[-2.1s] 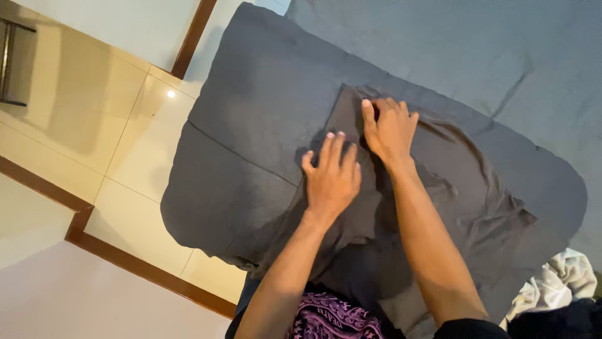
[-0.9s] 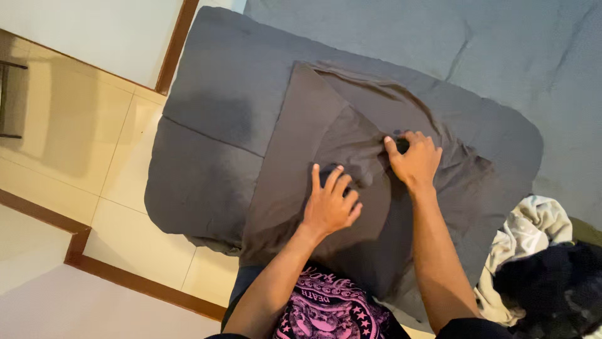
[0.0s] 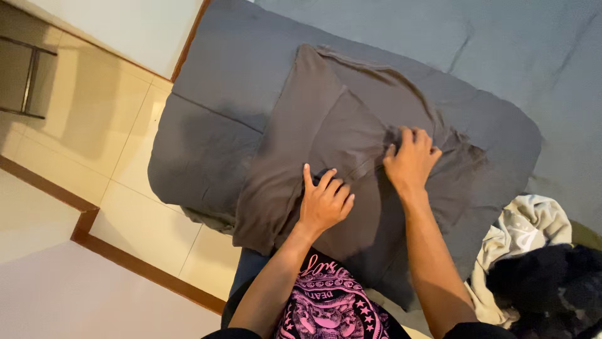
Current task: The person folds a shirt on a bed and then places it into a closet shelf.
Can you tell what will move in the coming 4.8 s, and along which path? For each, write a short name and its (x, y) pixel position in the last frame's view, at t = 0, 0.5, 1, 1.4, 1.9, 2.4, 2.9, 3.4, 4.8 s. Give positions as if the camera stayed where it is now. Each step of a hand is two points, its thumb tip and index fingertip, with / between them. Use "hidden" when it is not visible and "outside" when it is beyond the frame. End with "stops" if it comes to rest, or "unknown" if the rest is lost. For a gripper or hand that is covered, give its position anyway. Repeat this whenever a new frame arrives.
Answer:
dark gray T-shirt: (357, 169) (347, 177) (349, 178) (342, 170) (334, 174) (338, 180) (329, 177) (325, 172) (340, 179)
left hand: (351, 195)/(343, 192) (322, 193)/(316, 179) (296, 190)/(282, 166) (305, 218)/(290, 190) (281, 223)/(275, 220) (283, 233)/(280, 232) (321, 196)/(319, 184) (316, 197)/(315, 198) (275, 173)/(265, 170)
right hand: (391, 146)/(399, 131) (326, 159)/(332, 133) (292, 172)/(294, 143) (298, 182)/(303, 149) (305, 199)/(296, 175) (304, 203)/(292, 195) (329, 195)/(324, 174) (355, 176)/(351, 159) (303, 88)/(306, 83)

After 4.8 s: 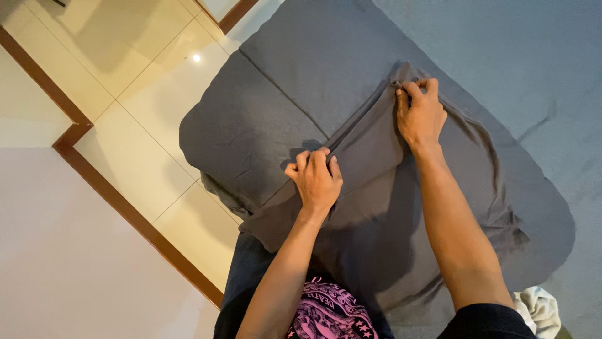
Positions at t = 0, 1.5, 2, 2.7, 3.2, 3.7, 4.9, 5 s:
dark gray T-shirt: (395, 193) (389, 188) (381, 213) (333, 216) (305, 209) (301, 211) (286, 186) (285, 186)
left hand: (333, 159)/(327, 152) (361, 186)/(355, 155) (328, 218)/(335, 191) (290, 270)/(315, 262) (292, 289)/(319, 292) (291, 258)/(299, 260) (218, 244)/(238, 245) (206, 252)/(226, 256)
right hand: (400, 90)/(403, 87) (358, 139)/(371, 113) (349, 207)/(368, 188) (289, 270)/(312, 266) (272, 301)/(292, 308) (251, 296)/(254, 302) (197, 258)/(213, 260) (198, 262)/(212, 265)

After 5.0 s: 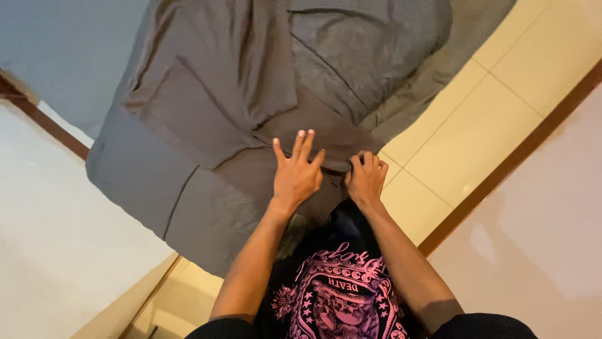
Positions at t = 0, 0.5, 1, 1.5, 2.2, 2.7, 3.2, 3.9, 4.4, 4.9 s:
dark gray T-shirt: (245, 108) (246, 111) (249, 109) (247, 118) (245, 122) (260, 113) (256, 114) (228, 132) (234, 152) (229, 139)
left hand: (317, 168)/(320, 149) (339, 169)/(333, 169) (334, 175)/(329, 173) (336, 155)/(335, 150) (336, 136)/(337, 128) (311, 115)/(309, 99) (306, 122)/(298, 108) (259, 122)/(256, 127) (246, 169)/(243, 174) (234, 165)/(222, 166)
right hand: (351, 172)/(351, 159) (334, 178)/(352, 158) (358, 186)/(350, 170) (351, 165)/(356, 159) (362, 158)/(365, 151) (340, 110)/(344, 101) (302, 65)/(306, 49) (224, 81)/(232, 73) (185, 149)/(191, 138) (191, 147)/(186, 138)

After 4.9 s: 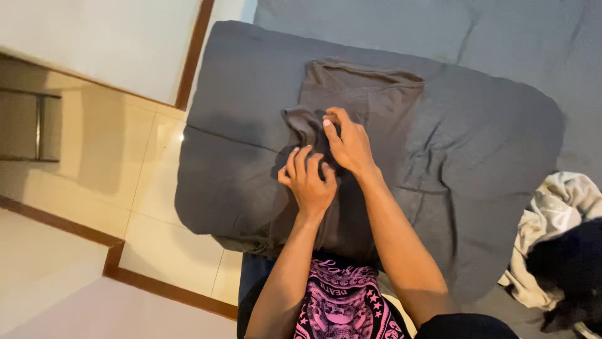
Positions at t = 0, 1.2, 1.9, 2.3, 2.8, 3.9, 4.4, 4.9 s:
dark gray T-shirt: (348, 155) (359, 159) (364, 166) (351, 174) (348, 180) (353, 176) (359, 172) (354, 175)
left hand: (323, 165)/(319, 155) (390, 101)/(384, 93) (343, 168)/(335, 153) (326, 195)/(307, 195) (354, 202)/(351, 201) (368, 213)/(367, 198) (355, 207)/(355, 196) (355, 210)/(350, 205)
right hand: (327, 122)/(331, 112) (423, 98)/(423, 92) (332, 133)/(330, 122) (290, 151)/(301, 136) (344, 129)/(349, 125) (374, 161)/(380, 140) (370, 170)/(381, 147) (364, 165)/(372, 143)

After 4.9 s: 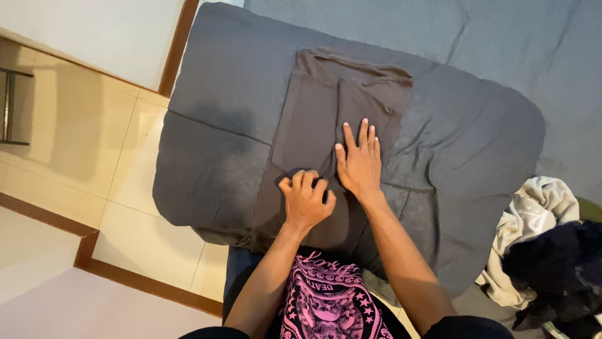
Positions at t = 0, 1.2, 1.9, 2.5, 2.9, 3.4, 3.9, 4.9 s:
dark gray T-shirt: (329, 155) (327, 162) (310, 177) (312, 179) (306, 193) (306, 192) (306, 189) (309, 181)
left hand: (328, 190)/(323, 185) (318, 183)/(312, 156) (285, 248)/(285, 223) (278, 259)/(286, 235) (289, 244)/(284, 241) (290, 244)/(284, 243) (286, 248)/(281, 245) (258, 240)/(248, 230)
right hand: (339, 145)/(349, 124) (320, 160)/(333, 136) (292, 236)/(302, 214) (284, 260)/(293, 238) (292, 245)/(298, 240) (292, 245)/(296, 246) (291, 252)/(293, 248) (321, 253)/(335, 250)

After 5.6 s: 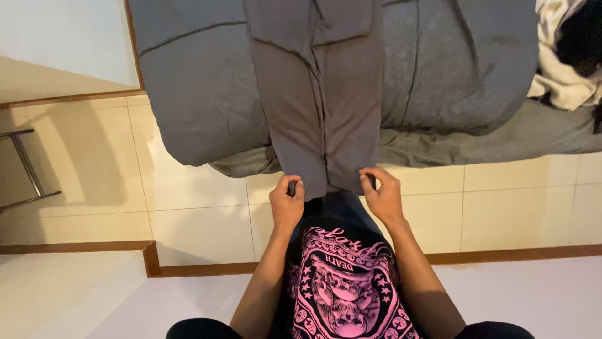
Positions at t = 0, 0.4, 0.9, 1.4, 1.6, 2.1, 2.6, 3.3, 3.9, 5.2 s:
dark gray T-shirt: (320, 75) (316, 74) (308, 63) (312, 56) (307, 52) (303, 46) (299, 48) (302, 47) (309, 39) outside
left hand: (299, 182)/(293, 173) (294, 179)/(297, 166) (284, 129)/(279, 124) (259, 102)/(255, 92) (255, 94)/(249, 82) (286, 94)/(277, 75) (278, 91)/(284, 77) (299, 111)/(285, 79) (296, 151)/(291, 114) (232, 6)/outside
right hand: (364, 176)/(365, 167) (370, 177)/(353, 164) (353, 121)/(349, 111) (379, 80)/(391, 76) (373, 80)/(386, 70) (325, 89)/(329, 71) (323, 83)/(321, 74) (313, 107)/(315, 77) (331, 148)/(326, 108) outside

